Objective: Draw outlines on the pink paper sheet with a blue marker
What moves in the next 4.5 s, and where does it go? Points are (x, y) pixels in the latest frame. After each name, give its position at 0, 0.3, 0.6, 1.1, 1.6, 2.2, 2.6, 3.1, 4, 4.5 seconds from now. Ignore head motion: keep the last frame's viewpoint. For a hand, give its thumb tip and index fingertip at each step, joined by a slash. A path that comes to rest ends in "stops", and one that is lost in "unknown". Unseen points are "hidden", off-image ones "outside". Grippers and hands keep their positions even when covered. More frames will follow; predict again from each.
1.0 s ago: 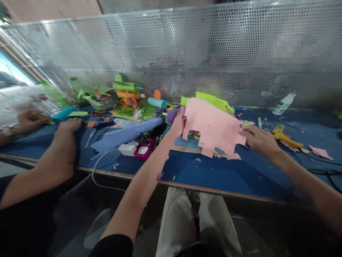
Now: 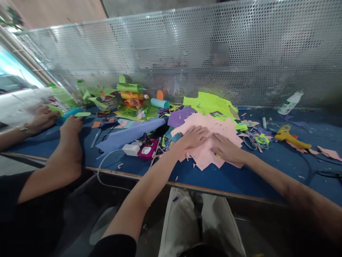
left hand: (207, 138)/(211, 131) (206, 139)/(211, 131) (209, 142)/(210, 131) (210, 154)/(213, 143) (187, 162)/(192, 163) (203, 154)/(207, 149) (196, 161)/(201, 158) (190, 169)/(198, 166) (194, 164)/(199, 159) (207, 144)/(204, 145)
right hand: (211, 150)/(209, 136) (219, 166)/(210, 152) (223, 145)/(223, 132) (226, 169)/(217, 157) (240, 169)/(228, 165) (232, 162)/(228, 163) (249, 160)/(238, 158) (243, 168)/(232, 163) (236, 153)/(232, 148) (236, 156)/(230, 154)

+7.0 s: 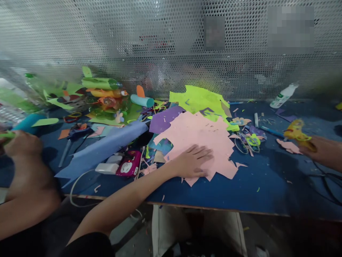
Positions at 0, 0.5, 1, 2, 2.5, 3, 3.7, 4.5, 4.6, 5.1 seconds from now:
blue marker: (273, 132) (275, 132) (264, 121) (206, 149) (210, 143) (213, 145) (215, 147) (216, 149) (216, 150) (220, 143)
left hand: (208, 176)/(215, 156) (206, 184)/(217, 161) (203, 165)/(211, 163) (202, 155)/(199, 151) (204, 163)/(210, 151) (203, 165)/(209, 150) (197, 163)/(203, 162) (197, 163)/(202, 162) (197, 163)/(202, 162) (204, 157)/(203, 149)

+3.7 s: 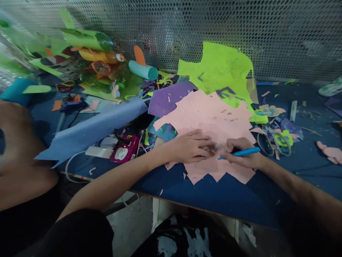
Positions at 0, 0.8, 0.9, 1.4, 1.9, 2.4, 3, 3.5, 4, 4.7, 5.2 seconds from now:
blue marker: (240, 153) (238, 153) (238, 154) (247, 146) (246, 140) (236, 144) (225, 136) (269, 100) hidden hidden (277, 95)
blue marker with clear cap: (267, 84) (267, 84) (267, 84) (267, 84) (267, 84) (267, 84) (267, 84) (267, 84) (269, 86) (276, 91) (222, 146)
left hand: (204, 159)/(211, 157) (204, 159)/(210, 158) (204, 159)/(210, 158) (213, 153)/(214, 143) (213, 144)/(211, 140) (211, 144)/(211, 142) (209, 144)/(208, 142) (208, 147)/(208, 143) (208, 148)/(210, 142) (209, 152)/(211, 137) (212, 151)/(211, 144)
right hand: (222, 157)/(233, 157) (222, 153)/(233, 155) (221, 153)/(233, 155) (230, 141)/(239, 147) (243, 130)/(238, 144) (228, 136)/(230, 146) (212, 133)/(222, 141) (277, 104)/(272, 94) (260, 84)/(262, 83) (273, 97)/(272, 87) (225, 151)/(219, 144)

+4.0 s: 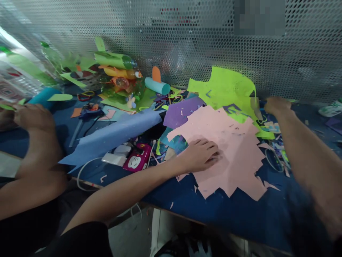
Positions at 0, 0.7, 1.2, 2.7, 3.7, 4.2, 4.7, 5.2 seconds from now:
blue marker with clear cap: (276, 106) (281, 110) (231, 157) (235, 147) (271, 165) (258, 164) (253, 167) (251, 168)
left hand: (220, 160)/(220, 154) (221, 164)/(222, 149) (223, 163)/(221, 157) (219, 155)/(218, 150) (221, 184)/(225, 177) (214, 176)/(220, 179) (212, 175)/(215, 178) (211, 174)/(212, 179)
right hand: (263, 101)/(266, 101) (281, 116)/(278, 107) (236, 164)/(230, 157) (248, 149)/(240, 147) (249, 156)/(243, 158) (237, 165)/(239, 170) (232, 169)/(243, 173) (231, 168)/(243, 172)

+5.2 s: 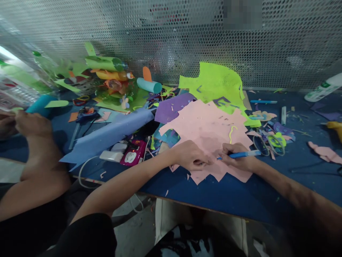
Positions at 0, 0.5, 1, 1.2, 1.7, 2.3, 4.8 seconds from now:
blue marker with clear cap: (239, 155) (239, 154) (240, 153) (240, 154) (244, 149) (247, 152) (242, 154)
right hand: (220, 156)/(231, 158) (220, 154)/(232, 157) (220, 153)/(233, 155) (220, 153)/(232, 155) (224, 149)/(237, 154) (226, 152)/(238, 156) (220, 152)/(228, 160)

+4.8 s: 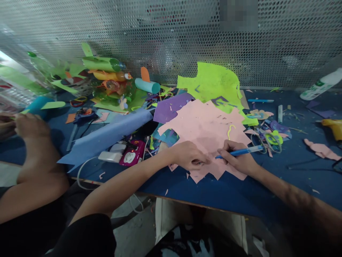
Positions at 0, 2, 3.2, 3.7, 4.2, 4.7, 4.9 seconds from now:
pink paper sheet: (208, 138) (238, 140) (214, 142) stops
blue marker with clear cap: (240, 152) (274, 104) (246, 177) (264, 193) (259, 172) (255, 153) (254, 154)
left hand: (201, 164)/(209, 165) (207, 168)/(214, 166) (207, 165)/(215, 162) (208, 164)/(215, 162) (212, 166)/(224, 162) (211, 166)/(225, 163) (209, 167)/(221, 164)
right hand: (218, 151)/(227, 158) (256, 108)/(266, 100) (238, 179)/(230, 171) (249, 188)/(243, 180) unknown

